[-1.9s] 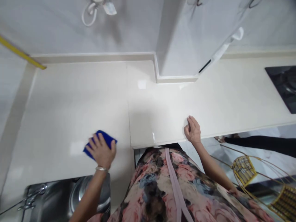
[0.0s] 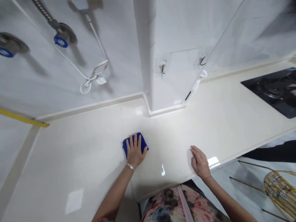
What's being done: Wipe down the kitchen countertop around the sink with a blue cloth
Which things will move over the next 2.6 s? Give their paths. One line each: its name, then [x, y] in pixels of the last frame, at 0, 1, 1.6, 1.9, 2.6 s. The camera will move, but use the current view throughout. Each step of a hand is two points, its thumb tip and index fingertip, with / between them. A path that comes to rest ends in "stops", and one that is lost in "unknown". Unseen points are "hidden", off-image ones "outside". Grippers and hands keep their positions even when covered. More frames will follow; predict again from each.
blue cloth: [135, 145] [136, 102] [140, 123] [156, 138] [185, 140]
left hand: [145, 146]/[139, 135] [142, 100]/[142, 98] [147, 122]/[145, 115] [165, 138]/[162, 129] [195, 143]/[194, 134]
right hand: [194, 157]/[190, 149] [194, 158]/[190, 149] [194, 155]/[189, 146] [193, 155]/[189, 145] [206, 149]/[206, 139]

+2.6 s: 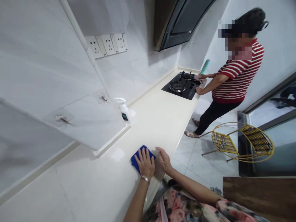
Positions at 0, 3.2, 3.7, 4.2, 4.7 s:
blue cloth: [143, 159] [141, 105] [148, 119] [135, 111] [148, 118]
right hand: [160, 155]/[155, 147] [135, 107]/[137, 103] [146, 124]/[141, 121] [131, 114]/[129, 111] [143, 121]/[142, 117]

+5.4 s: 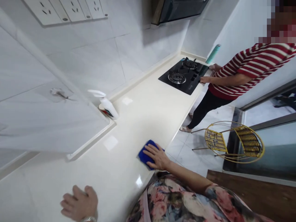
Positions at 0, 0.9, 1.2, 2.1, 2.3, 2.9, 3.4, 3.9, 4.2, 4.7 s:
blue cloth: [150, 155] [157, 144] [153, 149] [121, 157] [114, 166] [117, 165] [110, 151] [110, 146] [99, 158] [96, 159]
left hand: [88, 188]/[76, 185] [89, 188]/[75, 185] [87, 189]/[74, 188] outside outside outside outside outside outside outside
right hand: [146, 162]/[142, 151] [151, 150]/[151, 138] [150, 157]/[145, 146] [113, 164]/[113, 151] [106, 176]/[106, 162] [117, 161]/[119, 151] [111, 148]/[112, 137] [108, 153]/[109, 141] [95, 169]/[95, 155] [101, 164]/[94, 155]

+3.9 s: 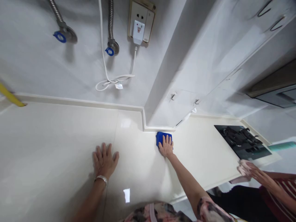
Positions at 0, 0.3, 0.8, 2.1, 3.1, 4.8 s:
blue cloth: [164, 140] [154, 141] [153, 140] [133, 158] [109, 163] [131, 121]
left hand: [116, 154]/[110, 146] [116, 153]/[109, 146] [114, 153]/[108, 145] [115, 153]/[110, 146] [124, 164]/[119, 151] [137, 127]/[135, 118]
right hand: [160, 143]/[164, 136] [148, 145]/[153, 137] [154, 146]/[153, 137] [125, 170]/[128, 150] [176, 190]/[171, 182] unknown

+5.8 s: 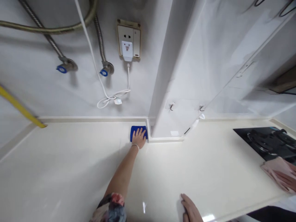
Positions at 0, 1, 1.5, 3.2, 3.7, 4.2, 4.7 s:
blue cloth: [139, 134] [118, 193] [117, 190] [117, 130] [142, 156] [171, 179] [92, 188]
left hand: [144, 137]/[145, 130] [129, 188]/[126, 174] [132, 189]/[133, 174] [129, 129]/[124, 124] [153, 162]/[152, 150] [182, 198]/[184, 182] [105, 192]/[107, 175]

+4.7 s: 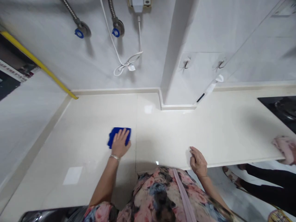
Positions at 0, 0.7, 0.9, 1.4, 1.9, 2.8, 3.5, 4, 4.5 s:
blue cloth: [119, 137] [96, 137] [118, 131] [165, 140] [148, 150] [144, 144] [152, 128] [148, 106] [149, 98]
left hand: [128, 141]/[128, 131] [111, 134]/[101, 128] [131, 131]/[123, 123] [176, 151]/[176, 137] [132, 153]/[133, 140] [104, 148]/[96, 144] [103, 149]/[94, 144] [103, 149]/[94, 146] [102, 150]/[93, 147]
right hand: [193, 157]/[189, 152] [194, 158]/[190, 153] [194, 158]/[189, 152] [194, 157]/[190, 151] [175, 148]/[172, 142] [146, 137]/[148, 137] [146, 133]/[143, 125] [143, 109]/[141, 103] [144, 100]/[144, 96]

